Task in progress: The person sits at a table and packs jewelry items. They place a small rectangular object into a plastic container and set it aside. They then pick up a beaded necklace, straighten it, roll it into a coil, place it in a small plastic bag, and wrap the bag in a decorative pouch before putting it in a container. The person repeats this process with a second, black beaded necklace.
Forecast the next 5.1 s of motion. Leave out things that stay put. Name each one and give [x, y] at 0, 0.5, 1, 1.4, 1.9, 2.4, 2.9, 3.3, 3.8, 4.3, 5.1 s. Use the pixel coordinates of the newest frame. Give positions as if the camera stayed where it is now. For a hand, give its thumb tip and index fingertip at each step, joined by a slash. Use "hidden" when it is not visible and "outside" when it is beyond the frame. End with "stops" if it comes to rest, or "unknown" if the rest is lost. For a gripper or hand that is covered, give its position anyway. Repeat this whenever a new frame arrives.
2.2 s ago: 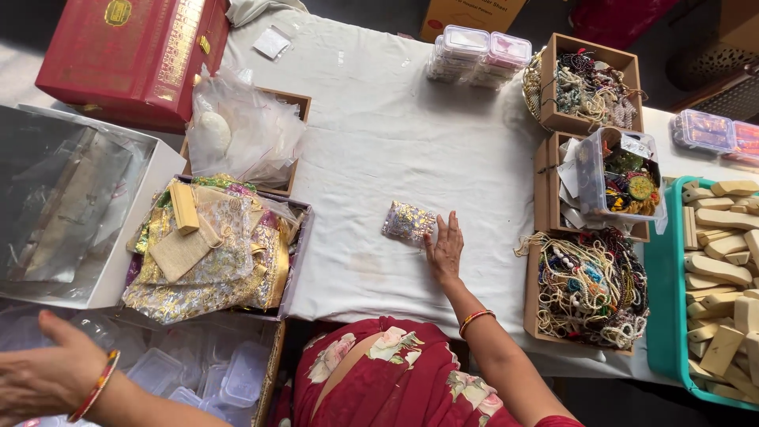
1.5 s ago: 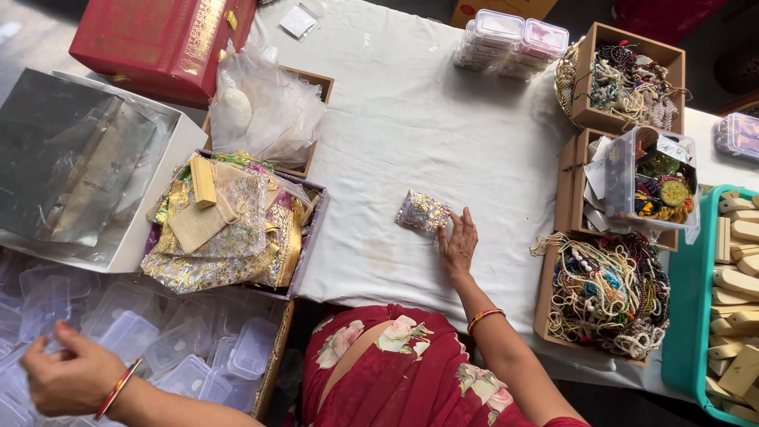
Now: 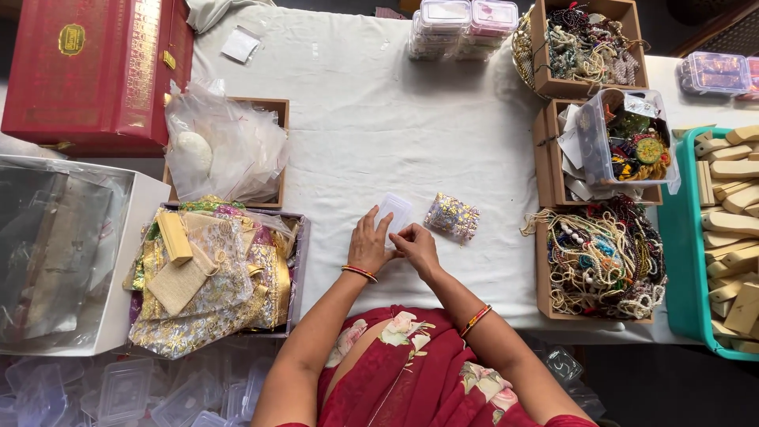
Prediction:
sequined decorative pouch: [453, 216] [453, 216] [425, 218] [405, 183] [394, 202] [397, 206] [404, 207] [405, 203] [403, 206] [408, 187] hidden
small clear plastic container: [393, 217] [392, 200] [387, 190] [394, 206] [396, 201] [399, 204] [405, 206] [405, 205] [404, 206] [410, 189] outside
left hand: [402, 255]/[390, 212] [396, 218]/[375, 186] [390, 202]/[364, 184] [387, 227]/[374, 178] [390, 228]/[384, 190] [398, 230]/[386, 197] [394, 228]/[390, 195] [395, 238]/[396, 214] [399, 236]/[393, 205] [395, 229]/[377, 191] [387, 214]/[370, 193]
right hand: [391, 235]/[399, 237] [405, 210]/[411, 203] [428, 218]/[438, 219] [409, 188]/[418, 183] [406, 204]/[405, 188] [417, 205]/[410, 196] [421, 218]/[422, 210] [420, 225]/[419, 208] [418, 226]/[419, 199] [425, 202]/[412, 167] [499, 19]/outside

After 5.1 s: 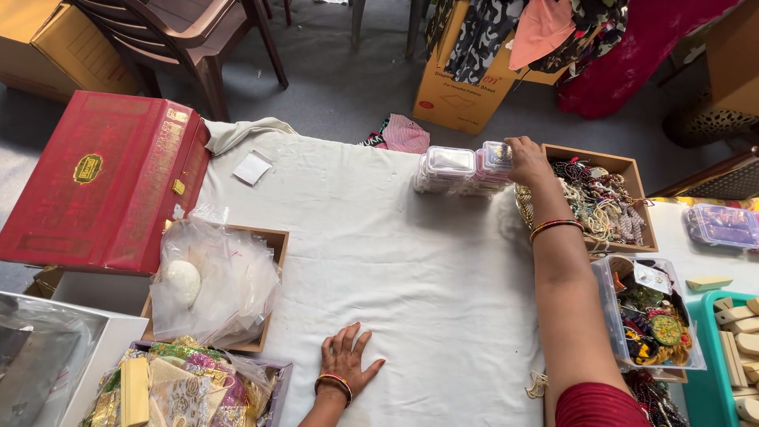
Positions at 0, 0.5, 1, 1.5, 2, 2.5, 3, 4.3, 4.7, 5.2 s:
black beaded necklace: hidden hidden hidden hidden [670, 420] [677, 425] outside [413, 343] [418, 338] [422, 340]
left hand: [381, 364]/[367, 333] [384, 363]/[370, 331] [389, 356]/[375, 323] [382, 352]/[366, 322] [384, 356]/[369, 326] [389, 361]/[371, 331] [387, 359]/[369, 330] [341, 378]/[334, 353] [378, 332]/[387, 325] [385, 312]/[381, 310]
right hand: [509, 175]/[506, 138] [468, 242]/[484, 213] [598, 376]/[600, 365] outside [671, 425]/[688, 426] outside outside [484, 370]/[489, 364] [453, 341]/[456, 339] [483, 360]/[486, 361]

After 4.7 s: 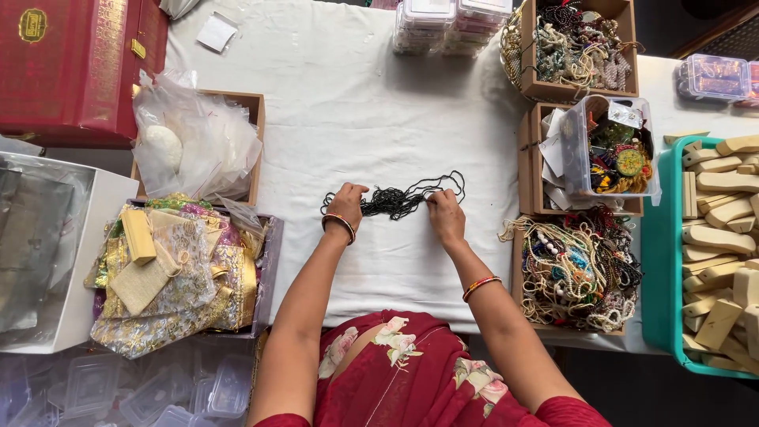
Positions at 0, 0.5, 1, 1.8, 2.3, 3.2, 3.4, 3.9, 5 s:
black beaded necklace: [395, 199] [397, 198] [393, 176] [389, 184] [397, 194] [395, 188] [389, 184] [386, 186] [399, 197]
left hand: [357, 195]/[365, 189] [362, 175]/[358, 174] [267, 153]/[265, 154] [311, 166]/[299, 150] [333, 197]/[313, 169] [333, 193]/[312, 167] [342, 202]/[321, 170] [341, 199]/[326, 168] [352, 193]/[328, 164]
right hand: [428, 201]/[431, 199] [454, 211]/[456, 211] [520, 200]/[523, 201] [473, 178]/[469, 165] [345, 218]/[346, 185] [488, 188]/[485, 188] [419, 186]/[412, 165] [434, 194]/[438, 171] [467, 182]/[485, 162]

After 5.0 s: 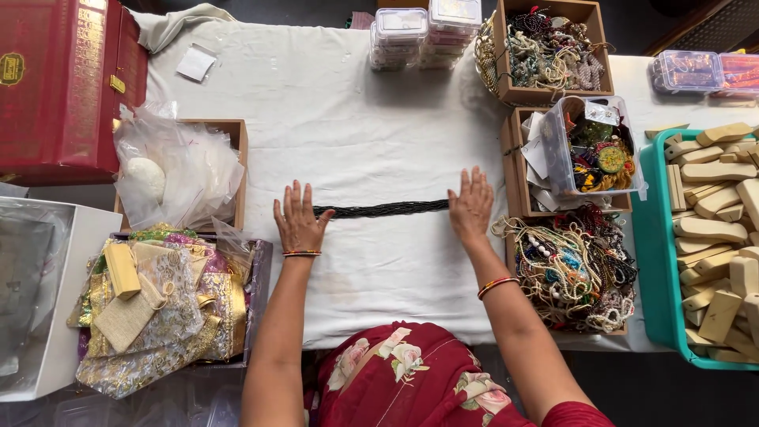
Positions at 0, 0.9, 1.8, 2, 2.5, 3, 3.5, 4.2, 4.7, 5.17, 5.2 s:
left hand: [334, 210]/[308, 184] [333, 222]/[314, 195] [319, 217]/[299, 194] [297, 213]/[291, 203] [343, 205]/[323, 180] [340, 212]/[328, 185] [337, 218]/[309, 188] [345, 221]/[333, 190] [341, 232]/[331, 205] [329, 214]/[318, 207] [333, 213]/[322, 207]
right hand: [449, 190]/[465, 168] [495, 229]/[494, 211] [485, 213]/[478, 201] [470, 208]/[464, 197] [409, 201]/[405, 177] [436, 214]/[443, 187] [385, 210]/[389, 182] [416, 211]/[433, 184] [434, 220]/[440, 194] [425, 212]/[438, 181] [418, 212]/[432, 177]

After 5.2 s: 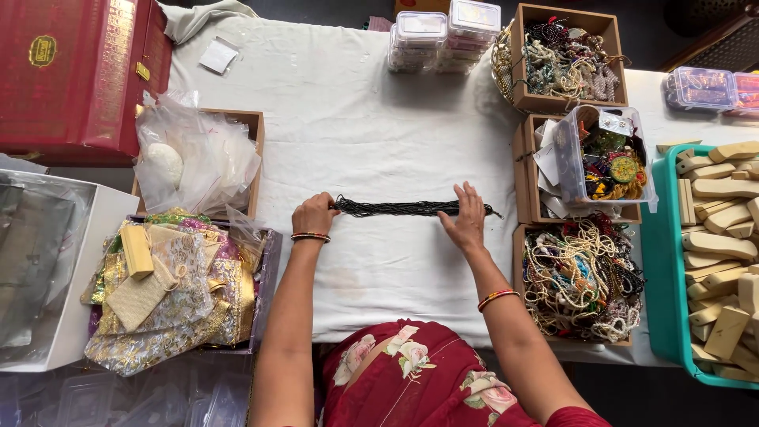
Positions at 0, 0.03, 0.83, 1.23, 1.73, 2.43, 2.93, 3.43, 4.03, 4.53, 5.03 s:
black beaded necklace: [403, 209] [402, 209] [442, 224] [402, 220] [415, 214] [407, 224] [409, 209] [401, 180] [381, 187] [380, 198] [381, 205]
left hand: [340, 209]/[331, 202] [344, 209]/[334, 202] [412, 205]/[423, 211] [391, 200]/[385, 199] [411, 201]/[427, 206] [400, 216]/[405, 232] [403, 203]/[412, 206] [402, 188]/[411, 180] [382, 183]/[388, 178] [384, 213]/[392, 200] [384, 217]/[391, 208]
right hand: [435, 214]/[450, 184] [428, 213]/[445, 180] [409, 205]/[406, 212] [396, 228]/[404, 233] [420, 203]/[411, 210] [414, 229]/[417, 217] [421, 197]/[420, 188] [416, 190]/[416, 187] [398, 208]/[397, 204] [390, 225]/[388, 223] [390, 230]/[387, 229]

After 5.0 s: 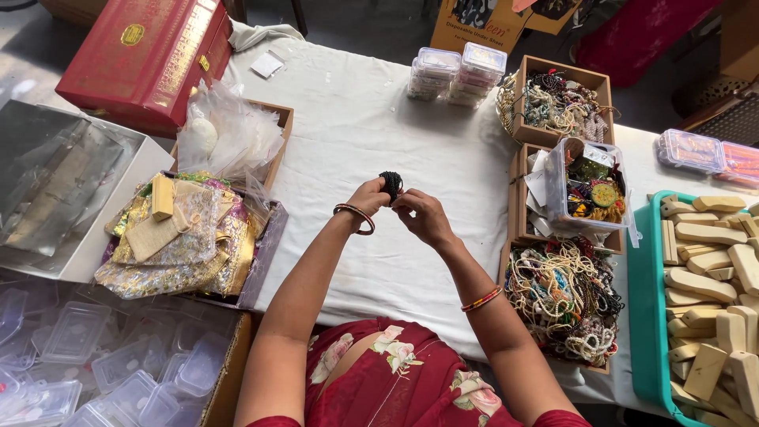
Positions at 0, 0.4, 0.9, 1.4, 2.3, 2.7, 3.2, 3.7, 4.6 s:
black beaded necklace: [390, 186] [385, 179] [389, 170] [391, 169] [405, 192] [408, 191] [407, 198] [417, 213] [417, 212]
left hand: [391, 198]/[399, 193] [386, 192]/[393, 185] [392, 158]/[396, 166] [390, 161]/[398, 171] [391, 176]/[394, 186] [409, 187]/[400, 183] [398, 188]/[391, 187] [249, 123]/[224, 109] [265, 106]/[260, 99]
right hand: [395, 209]/[392, 206] [399, 175]/[400, 170] [404, 176]/[404, 176] [392, 186]/[392, 183] [396, 192]/[397, 181] [407, 187]/[409, 185] [416, 179]/[398, 180] [434, 195]/[414, 196] [435, 191]/[413, 194]

